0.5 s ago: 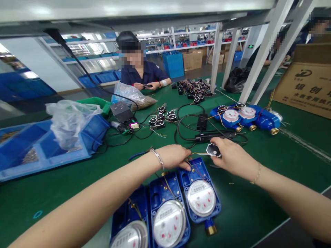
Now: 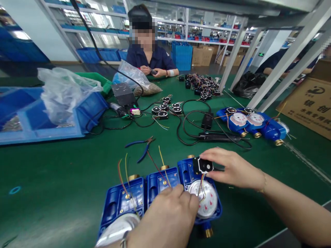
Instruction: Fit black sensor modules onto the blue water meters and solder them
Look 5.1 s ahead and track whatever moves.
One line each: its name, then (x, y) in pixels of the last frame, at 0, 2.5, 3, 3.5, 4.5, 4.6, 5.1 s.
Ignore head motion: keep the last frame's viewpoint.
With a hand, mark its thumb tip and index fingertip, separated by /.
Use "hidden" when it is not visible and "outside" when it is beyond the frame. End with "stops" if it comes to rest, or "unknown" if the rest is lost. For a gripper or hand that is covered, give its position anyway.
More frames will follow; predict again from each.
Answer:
black sensor module with wires: (204, 165) (196, 172) stops
black sensor module with wires: (163, 114) (163, 114) (163, 114) (163, 114) (157, 119) (158, 120) (177, 125)
right hand: (209, 173)/(201, 157) (205, 177)/(192, 170) (206, 176)/(191, 170) (205, 176)/(192, 170) (146, 123)/(148, 118) (149, 125)/(152, 120) (168, 136)/(165, 126)

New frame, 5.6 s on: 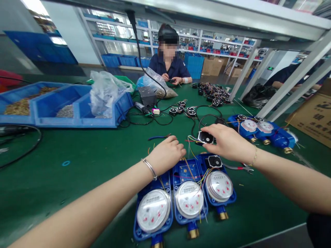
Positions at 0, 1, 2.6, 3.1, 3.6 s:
black sensor module with wires: (206, 138) (200, 155) (188, 172) (187, 173) (190, 156)
left hand: (181, 154)/(180, 157) (179, 174)/(181, 184) unknown
right hand: (205, 144)/(201, 132) (204, 165)/(194, 149) (191, 181)/(180, 166) (188, 180)/(179, 167) (196, 163)/(184, 151)

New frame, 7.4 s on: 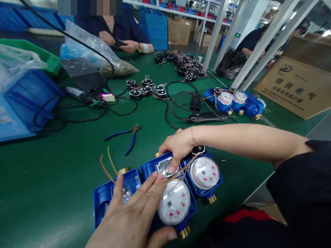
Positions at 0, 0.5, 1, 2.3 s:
black sensor module with wires: (167, 167) (165, 177) stops
black sensor module with wires: (162, 94) (162, 94) (158, 101) (139, 176)
right hand: (171, 177)/(163, 163) (147, 110)/(146, 105) (158, 105)/(160, 102) (146, 188)/(131, 187)

